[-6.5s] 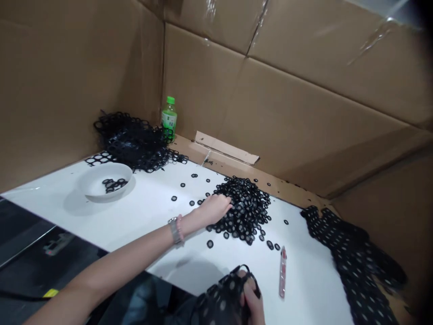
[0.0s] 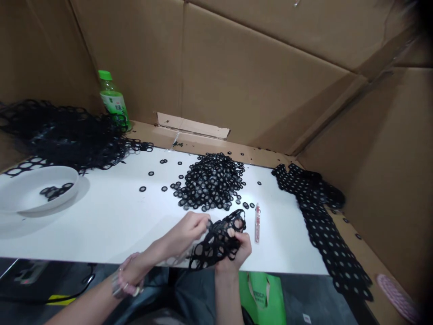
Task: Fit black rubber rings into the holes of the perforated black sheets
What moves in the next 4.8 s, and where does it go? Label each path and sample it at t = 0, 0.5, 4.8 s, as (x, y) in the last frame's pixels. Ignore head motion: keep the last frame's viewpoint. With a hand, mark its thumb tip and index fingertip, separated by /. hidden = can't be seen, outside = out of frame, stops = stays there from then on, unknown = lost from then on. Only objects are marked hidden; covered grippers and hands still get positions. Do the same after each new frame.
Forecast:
black perforated rubber sheet: (216, 242) (220, 251) hidden
left hand: (208, 217)/(198, 232) (208, 200)/(200, 209) (200, 177)/(197, 183)

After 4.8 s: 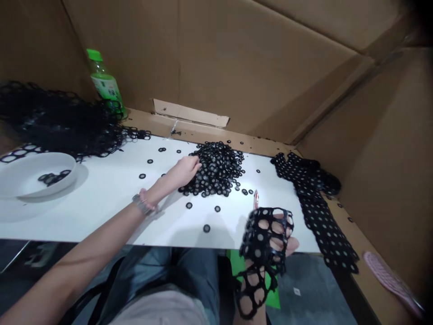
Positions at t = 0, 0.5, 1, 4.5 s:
black perforated rubber sheet: hidden (241, 248) (223, 258) hidden
left hand: (199, 163)/(196, 168) (253, 230)/(236, 232) (237, 222)/(222, 228) (221, 156)/(219, 159)

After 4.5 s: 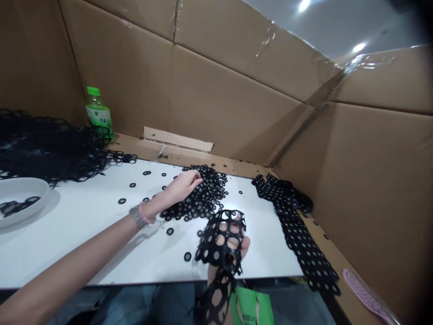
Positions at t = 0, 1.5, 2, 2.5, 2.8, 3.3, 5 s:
black perforated rubber sheet: hidden (208, 278) (195, 293) (194, 283) (200, 277) (198, 282) (204, 267)
left hand: (203, 179)/(201, 182) (200, 243)/(194, 244) (207, 264)/(204, 263) (189, 199)/(186, 210) (202, 197)/(200, 198) (202, 250)/(197, 262) (198, 237)/(180, 242)

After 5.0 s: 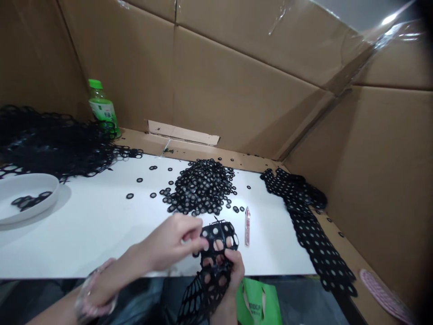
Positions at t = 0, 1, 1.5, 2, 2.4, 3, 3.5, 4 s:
black perforated rubber sheet: (214, 266) (213, 274) (221, 267) (209, 254) (207, 257) (212, 253) (215, 251) (220, 259)
left hand: (207, 235)/(188, 240) (211, 238)/(203, 259) (193, 182)/(186, 190) (217, 243)/(199, 241) (206, 226)/(199, 245) unknown
right hand: (224, 248)/(222, 250) (228, 247)/(229, 256) (231, 239)/(228, 246) (215, 244)/(219, 238) (218, 249)/(218, 244) unknown

